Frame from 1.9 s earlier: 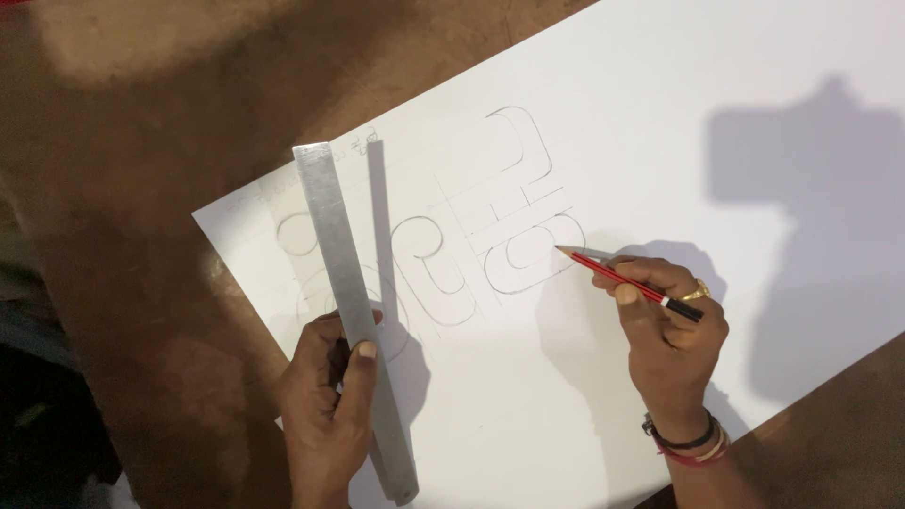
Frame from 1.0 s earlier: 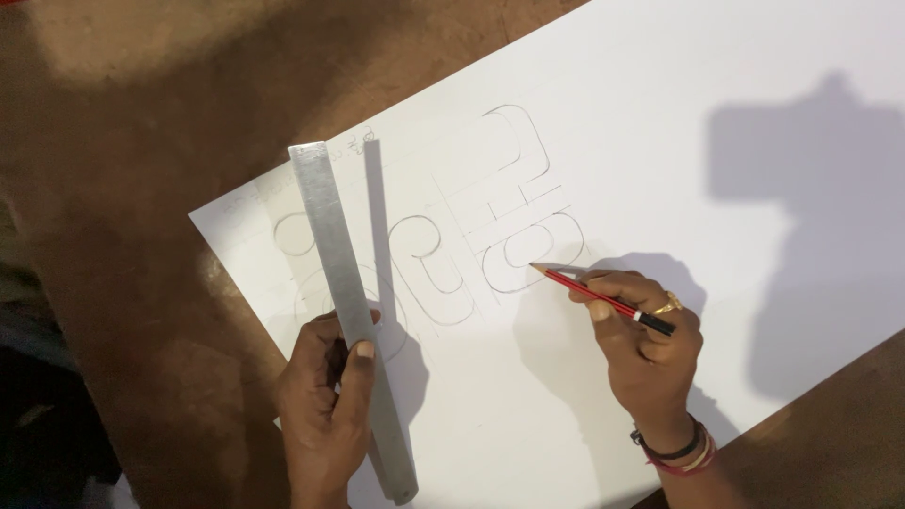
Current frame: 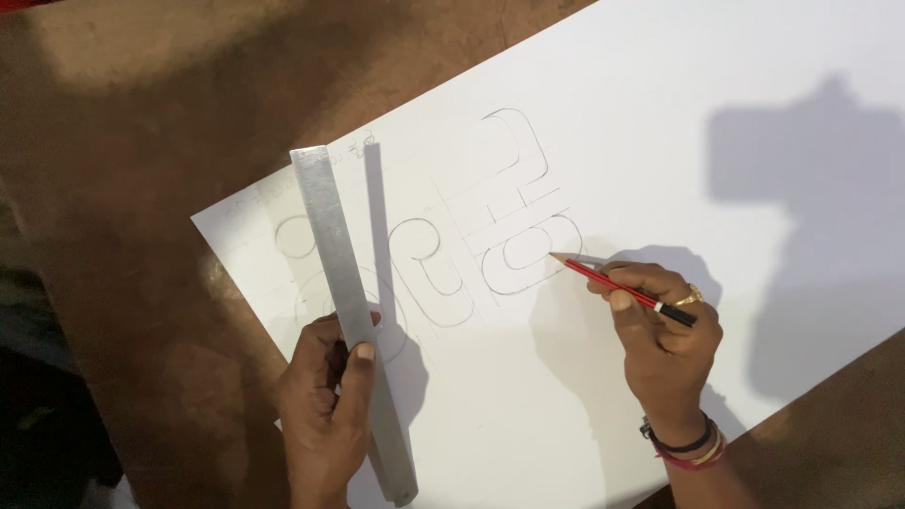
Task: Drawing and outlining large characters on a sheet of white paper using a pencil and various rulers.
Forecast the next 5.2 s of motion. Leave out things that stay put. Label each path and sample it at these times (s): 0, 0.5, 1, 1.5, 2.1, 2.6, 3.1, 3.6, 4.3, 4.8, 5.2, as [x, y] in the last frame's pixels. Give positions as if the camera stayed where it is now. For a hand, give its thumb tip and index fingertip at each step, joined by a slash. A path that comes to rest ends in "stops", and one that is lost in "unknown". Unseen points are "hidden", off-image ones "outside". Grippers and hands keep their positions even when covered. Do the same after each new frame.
red and black pencil: [624, 288] [626, 284] [626, 276] [621, 268] [630, 258] [620, 257] [592, 269] [675, 319] [628, 353] stops
steel ruler: [353, 322] [353, 323] [354, 321] [356, 325] [360, 329] [365, 325] [363, 323] [346, 330] [326, 303] [327, 304] [319, 300]
left hand: [365, 346]/[369, 328] [363, 344]/[369, 327] [364, 347]/[369, 329] [366, 348]/[371, 332] [367, 351]/[373, 330] [370, 349]/[376, 329] [367, 346]/[374, 329] [353, 344]/[358, 330] [332, 307]/[342, 299] [332, 309]/[344, 298] [326, 302]/[332, 287]
right hand: [615, 290]/[612, 276] [619, 284]/[616, 271] [622, 274]/[618, 262] [618, 266]/[614, 256] [626, 261]/[622, 251] [615, 255]/[612, 245] [590, 270]/[587, 257] [648, 340]/[640, 315] [597, 385]/[604, 351] [596, 385]/[603, 351] [590, 380]/[598, 346]

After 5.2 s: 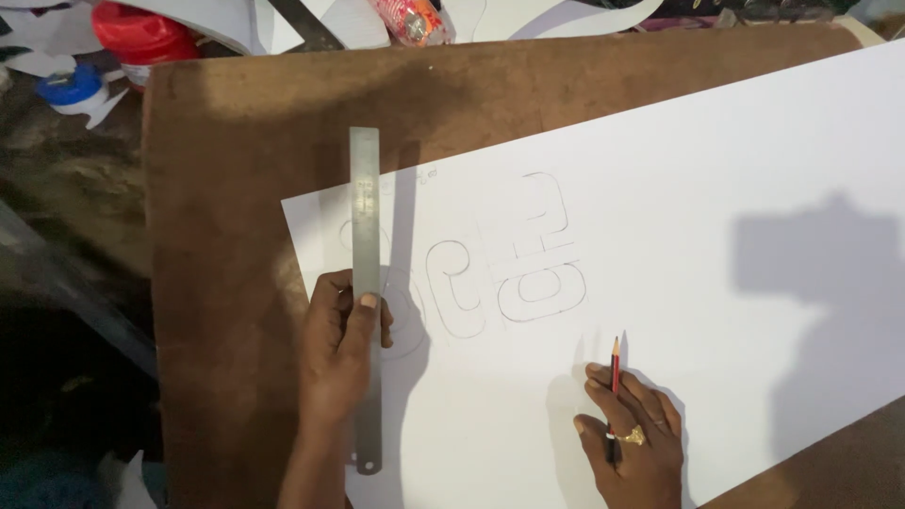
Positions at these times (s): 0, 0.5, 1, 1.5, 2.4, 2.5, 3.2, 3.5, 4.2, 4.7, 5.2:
red and black pencil: [614, 396] [612, 387] [608, 382] [518, 398] [599, 365] [587, 354] [541, 352] [539, 354] [536, 332] [537, 313] [526, 320]
steel ruler: [366, 294] [364, 326] [393, 344] [464, 275] [476, 275] stops
left hand: [371, 296]/[377, 287] [376, 326]/[376, 316] [397, 350]/[389, 311] [467, 273]/[456, 233] [497, 349]/[457, 254] stops
right hand: [581, 420]/[590, 387] [581, 407]/[590, 375] [577, 403]/[588, 370] [495, 443]/[501, 397] [589, 373]/[582, 339] [583, 360]/[575, 332] [535, 361]/[537, 330] [532, 364]/[534, 332] [528, 341]/[530, 310] [536, 324]/[535, 294] [518, 328]/[520, 296]

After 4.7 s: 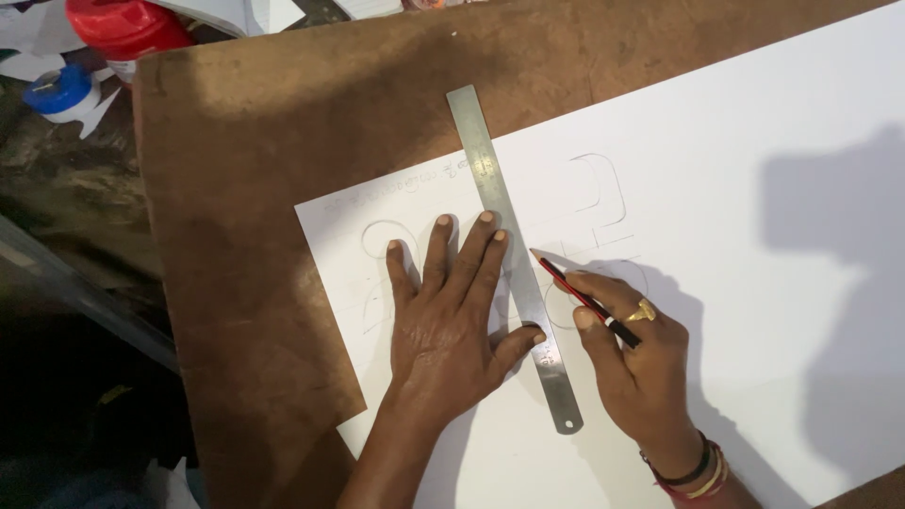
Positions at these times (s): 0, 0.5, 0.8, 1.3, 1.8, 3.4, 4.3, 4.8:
red and black pencil: [585, 298] [573, 308] [565, 288] [639, 307] [669, 375] outside hidden hidden
steel ruler: [516, 262] [516, 262] [517, 263] [521, 271] [474, 359] [442, 383] [416, 380] [406, 355]
left hand: [544, 342]/[496, 236] [542, 341]/[496, 237] [540, 339]/[497, 239] [542, 345]/[498, 243] [518, 399]/[449, 330] [420, 428]/[420, 383] [410, 414]/[401, 368] [409, 389]/[393, 343]
right hand: [584, 311]/[581, 277] [564, 317]/[565, 282] [556, 300]/[557, 265] [617, 322]/[612, 289] [634, 412]/[648, 373] outside unknown

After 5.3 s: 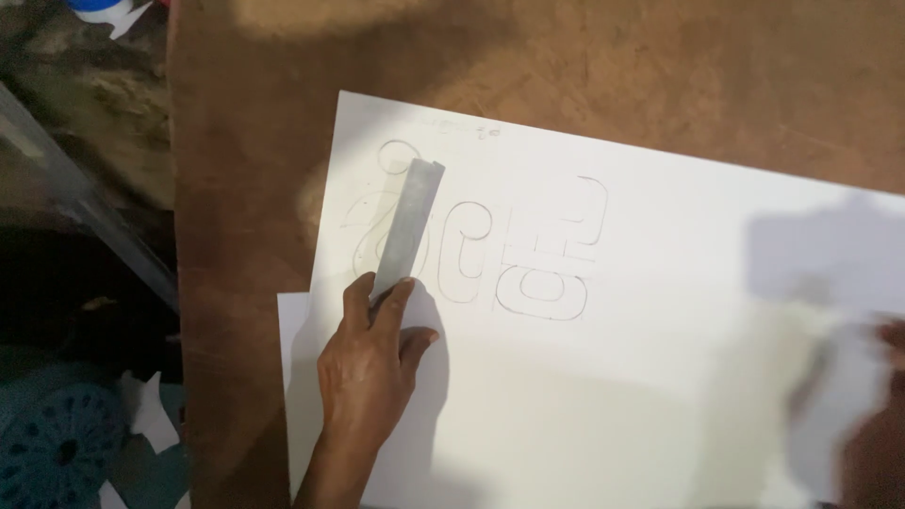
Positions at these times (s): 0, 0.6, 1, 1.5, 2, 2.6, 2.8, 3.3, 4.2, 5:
red and black pencil: hidden [599, 303] [593, 303] [589, 302] [585, 305] [584, 309] [584, 312] [584, 317] [580, 312] [590, 323]

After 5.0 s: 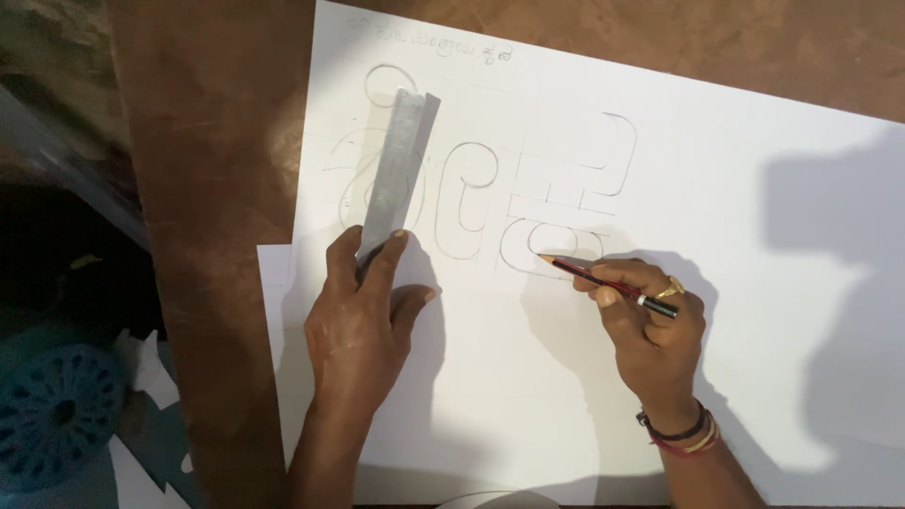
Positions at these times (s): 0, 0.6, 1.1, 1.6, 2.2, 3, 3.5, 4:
red and black pencil: [608, 284] [660, 347] [719, 335] [723, 326] [724, 335] [721, 339] [742, 334] [768, 307]
steel ruler: [376, 235] [377, 236] [387, 255] [445, 284] [478, 276] [496, 263] stops
large white sheet with sketched characters: [651, 291] [659, 290] [667, 264] [667, 248] stops
left hand: [426, 291]/[398, 239] [427, 289]/[397, 237] [438, 305]/[406, 247] [451, 327]/[453, 269] [514, 280]/[545, 255] [544, 269]/[555, 245] stops
right hand: [603, 287]/[598, 272] [609, 376]/[634, 339] [670, 355]/[688, 326] [664, 347]/[692, 315] [665, 349]/[691, 322] [664, 351]/[686, 326] [673, 347]/[707, 319] [764, 323]/[758, 287]

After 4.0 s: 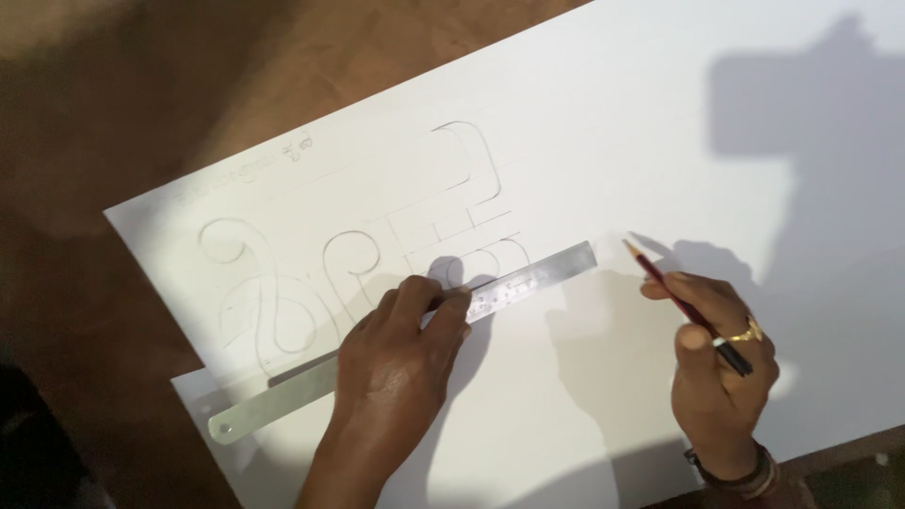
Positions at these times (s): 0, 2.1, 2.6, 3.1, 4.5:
red and black pencil: [687, 307] hidden [707, 292] [737, 327] [767, 340]
dark metal try square: hidden outside outside hidden [654, 80]
left hand: [463, 326]/[461, 301] outside outside outside [580, 36]/outside

